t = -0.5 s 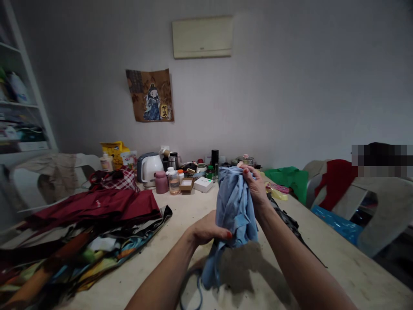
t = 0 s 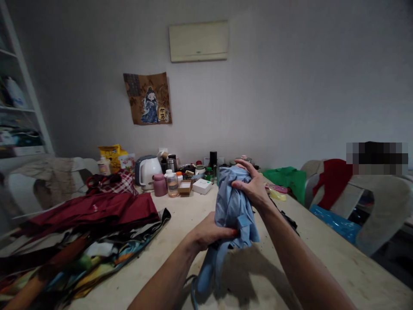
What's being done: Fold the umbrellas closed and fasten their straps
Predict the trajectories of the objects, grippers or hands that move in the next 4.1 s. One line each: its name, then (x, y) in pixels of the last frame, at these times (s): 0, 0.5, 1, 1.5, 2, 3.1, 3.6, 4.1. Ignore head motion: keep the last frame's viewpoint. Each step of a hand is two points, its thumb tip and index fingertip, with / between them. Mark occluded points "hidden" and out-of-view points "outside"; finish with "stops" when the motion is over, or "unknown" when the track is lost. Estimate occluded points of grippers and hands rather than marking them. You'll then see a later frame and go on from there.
light blue folding umbrella: (231, 220) (235, 215) (232, 213) (225, 200) (234, 202) (221, 210) (225, 218) (228, 216)
left hand: (241, 236)/(241, 218) (245, 239)/(240, 232) (242, 244)/(242, 234) (224, 223)/(220, 207) (233, 233)/(241, 230) (217, 211)/(225, 198) (234, 236)/(233, 229) (237, 238)/(234, 206)
right hand: (231, 182)/(235, 162) (243, 172)/(246, 158) (241, 174)/(249, 158) (232, 170)/(239, 169) (248, 174)/(239, 171) (215, 193)/(217, 186) (226, 187)/(228, 173) (233, 180)/(239, 177)

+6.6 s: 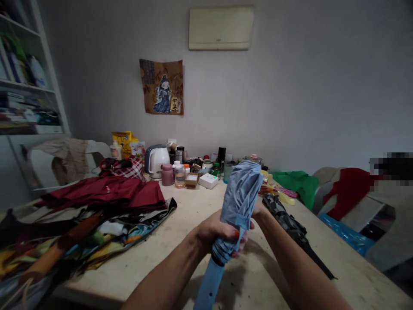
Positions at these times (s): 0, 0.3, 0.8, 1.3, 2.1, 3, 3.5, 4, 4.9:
light blue folding umbrella: (232, 220) (218, 215) (210, 210) (214, 208) (216, 210) (261, 198) (314, 230) (313, 236) (313, 236)
left hand: (236, 237)/(252, 228) (233, 212)/(228, 211) (222, 201)/(217, 200) (226, 207)/(222, 201) (227, 212)/(223, 202) (229, 204)/(228, 201) (228, 207)/(227, 204) (234, 220)/(232, 213) (106, 221)/(100, 216)
right hand: (228, 203)/(227, 201) (229, 196)/(236, 204) (233, 194)/(240, 203) (230, 199)/(232, 206) (227, 202)/(233, 211) (255, 203)/(253, 193) (305, 227)/(302, 225) (269, 232)/(266, 225) unknown

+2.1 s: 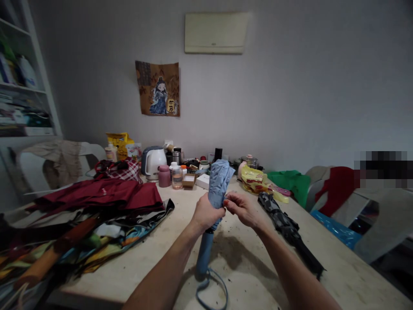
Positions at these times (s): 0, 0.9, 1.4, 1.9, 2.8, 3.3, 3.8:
light blue folding umbrella: (214, 208) (256, 197) (306, 226) (315, 241) stops
maroon folding umbrella: (106, 196) (106, 196) (106, 196) (106, 196) (106, 196) (112, 197) (117, 157)
left hand: (224, 211)/(221, 202) (226, 204)/(225, 200) (225, 206)/(225, 204) (231, 219)/(229, 212) (103, 223)/(98, 218) (100, 219)/(94, 221) (110, 189)/(99, 180)
right hand: (224, 201)/(229, 209) (250, 201)/(249, 193) (298, 224)/(296, 222) (264, 229)/(262, 222) unknown

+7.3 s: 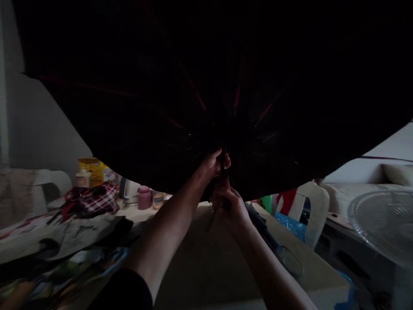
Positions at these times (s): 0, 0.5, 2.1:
maroon folding umbrella: (221, 116) (224, 101) (199, 181)
left hand: (221, 148)/(227, 151) (219, 138)/(225, 140) unknown
right hand: (218, 189)/(219, 187) (220, 189)/(221, 186) (193, 233)/(194, 229)

